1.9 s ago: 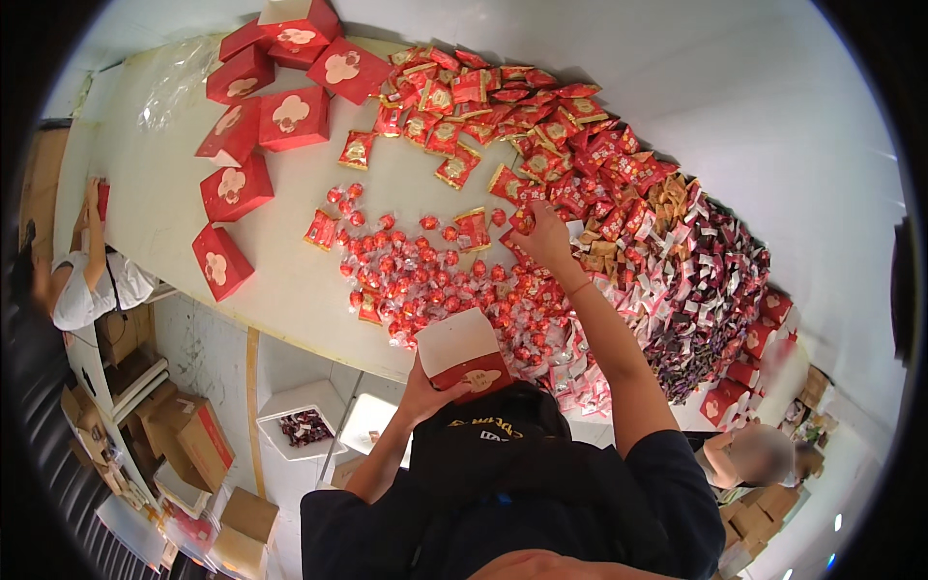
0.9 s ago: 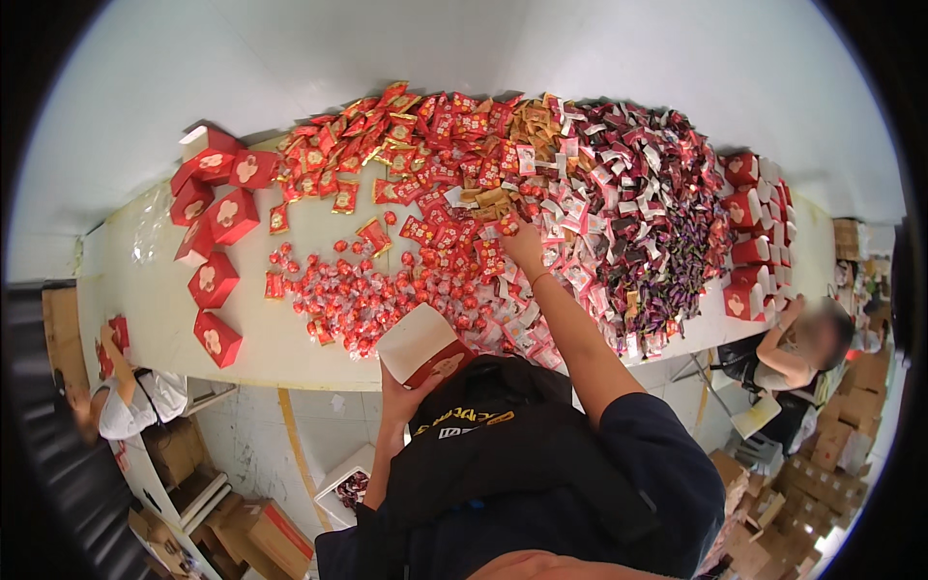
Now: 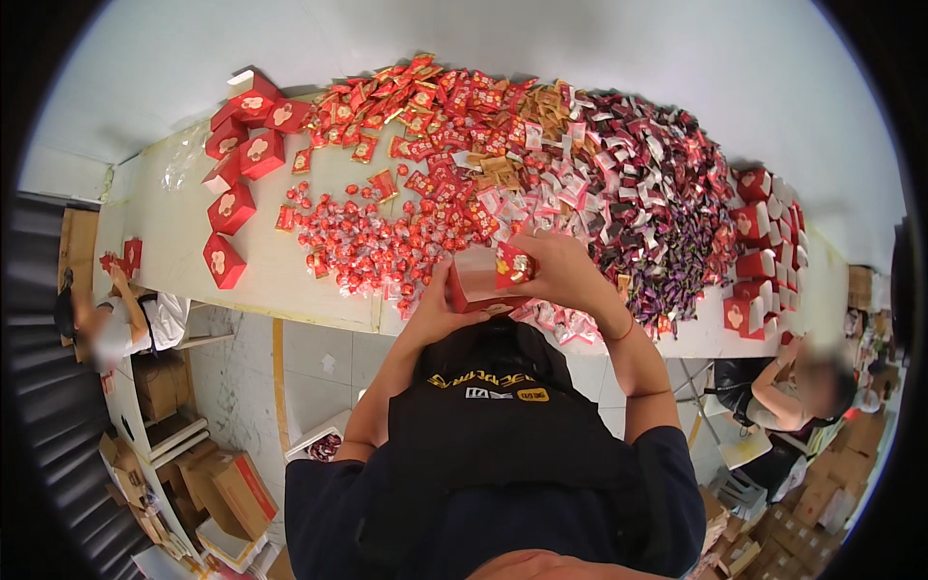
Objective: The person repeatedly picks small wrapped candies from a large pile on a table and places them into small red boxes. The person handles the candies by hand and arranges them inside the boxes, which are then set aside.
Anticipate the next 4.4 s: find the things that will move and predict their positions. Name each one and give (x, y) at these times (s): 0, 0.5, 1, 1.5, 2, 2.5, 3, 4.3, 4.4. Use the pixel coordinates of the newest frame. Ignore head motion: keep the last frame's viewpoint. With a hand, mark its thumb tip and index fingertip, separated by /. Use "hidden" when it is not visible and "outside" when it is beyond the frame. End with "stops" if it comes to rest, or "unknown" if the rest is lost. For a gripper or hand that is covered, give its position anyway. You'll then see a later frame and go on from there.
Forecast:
red gift box: (483, 281) (503, 280) (489, 276) (491, 267) (493, 266) (538, 276) (582, 281) (650, 277) (653, 284)
handful of red wrapped candies: (512, 265) (509, 269) (494, 261) (503, 255) (508, 258) (557, 276) (600, 279) hidden hidden
handful of mixed wrapped candies: hidden hidden hidden (586, 214) (547, 187) (641, 297) (651, 291) (718, 277) (724, 290)
left hand: (486, 317)/(464, 259) (513, 309)/(496, 254) (500, 287)/(477, 242) (505, 278)/(488, 236) (508, 282)/(491, 237) (552, 299)/(544, 251) (599, 303)/(589, 257) (669, 295)/(669, 250) (670, 298)/(674, 255)
right hand: (504, 285)/(520, 252) (517, 264)/(522, 254) (502, 181)/(507, 170) (578, 214)/(576, 221) (543, 190)/(556, 183) (642, 299)/(647, 293) (646, 289)/(649, 287) (708, 279)/(723, 269) (711, 293)/(730, 275)

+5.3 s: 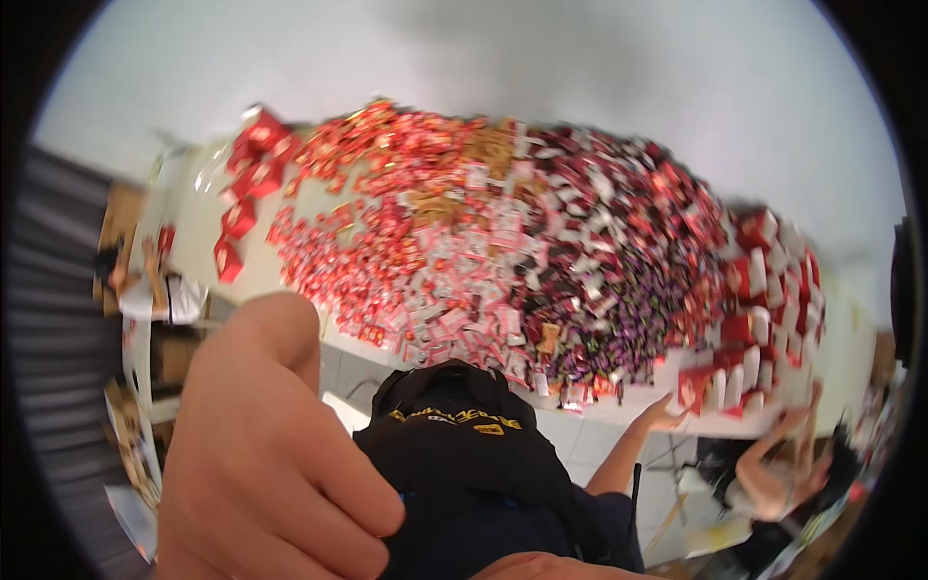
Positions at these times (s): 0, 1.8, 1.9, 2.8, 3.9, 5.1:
red gift box: (238, 219) (252, 200) (254, 200) (260, 206) (281, 258) (328, 283)
handful of red and gold candies: hidden (341, 192) (341, 193) (465, 288) (406, 227) (315, 271)
left hand: outside (264, 202)/(245, 216) (265, 200)/(244, 215) (263, 215)/(261, 210) (270, 275)/(301, 253) (321, 294)/(364, 279)
right hand: (671, 393)/(686, 408) (342, 201)/(356, 175) (340, 204)/(352, 178) (457, 291)/(466, 288) (398, 231)/(412, 226) (311, 277)/(320, 246)

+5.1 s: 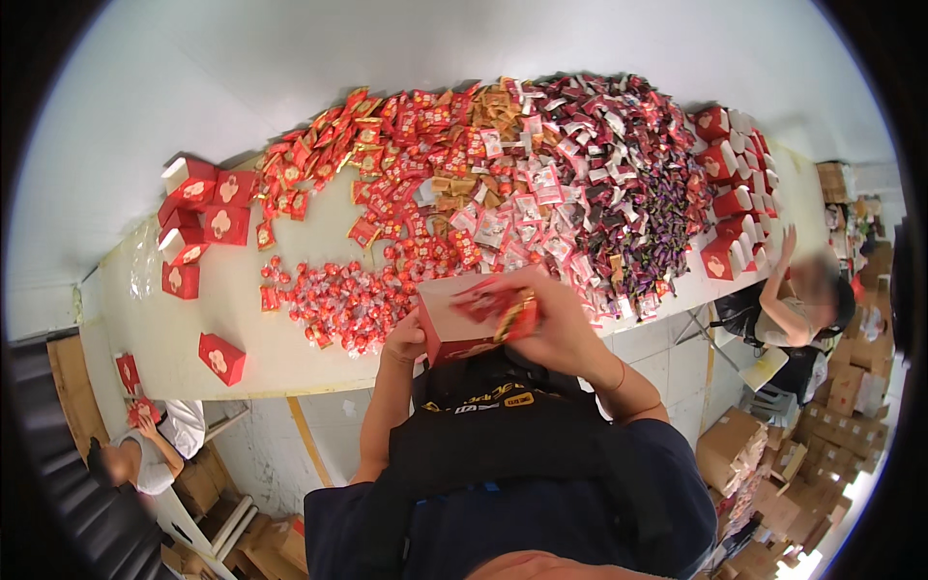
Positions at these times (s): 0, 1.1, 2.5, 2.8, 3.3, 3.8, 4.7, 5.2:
red gift box: (464, 318) (516, 287) (531, 278) (553, 268) (566, 265) (571, 260) (597, 248) (572, 280)
handful of red and gold candies: (502, 310) (520, 290) (535, 281) (559, 274) (574, 268) (583, 263) (601, 254) (573, 285)
handful of mixed wrapped candies: hidden (570, 211) (565, 149) (624, 157) (670, 154) (676, 158) (662, 200) (709, 223)
left hand: (425, 336)/(453, 294) (510, 274)/(527, 272) (532, 268)/(548, 267) (562, 268)/(569, 258) (575, 260)/(573, 249) (584, 258)/(578, 244) (608, 263)/(611, 233) (567, 262)/(573, 256)
right hand: (494, 320)/(494, 277) (571, 213)/(580, 209) (561, 152)/(560, 154) (626, 158)/(624, 158) (668, 158)/(671, 151) (672, 160)/(671, 158) (658, 198)/(662, 199) (693, 223)/(701, 201)

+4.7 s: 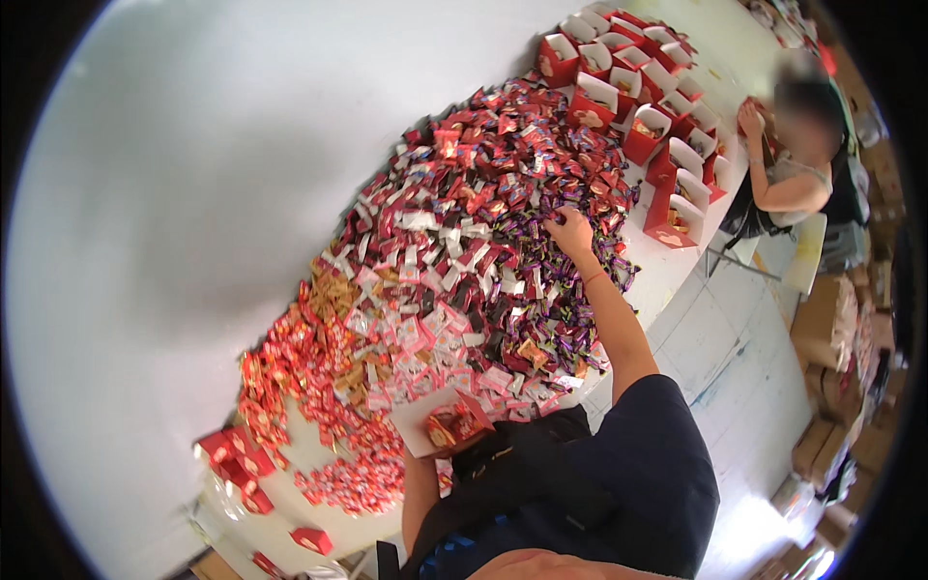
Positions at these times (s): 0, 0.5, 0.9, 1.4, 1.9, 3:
red gift box: (442, 423) (454, 443) (467, 462) (461, 479) (535, 416) (680, 183)
handful of red and gold candies: (450, 426) (458, 447) hidden hidden hidden hidden
handful of mixed wrapped candies: (555, 219) (511, 372) (457, 500) (485, 461) (533, 418) hidden
left hand: (468, 423)/(453, 394) (428, 445)/(452, 411) (429, 476)/(461, 425) (438, 466)/(480, 418) (497, 401)/(527, 382) (480, 366)/(491, 363)
right hand: (548, 223)/(556, 216) (487, 388)/(481, 353) (453, 507)/(434, 497) (461, 538)/(436, 481) (539, 453)/(530, 394) (661, 205)/(678, 192)

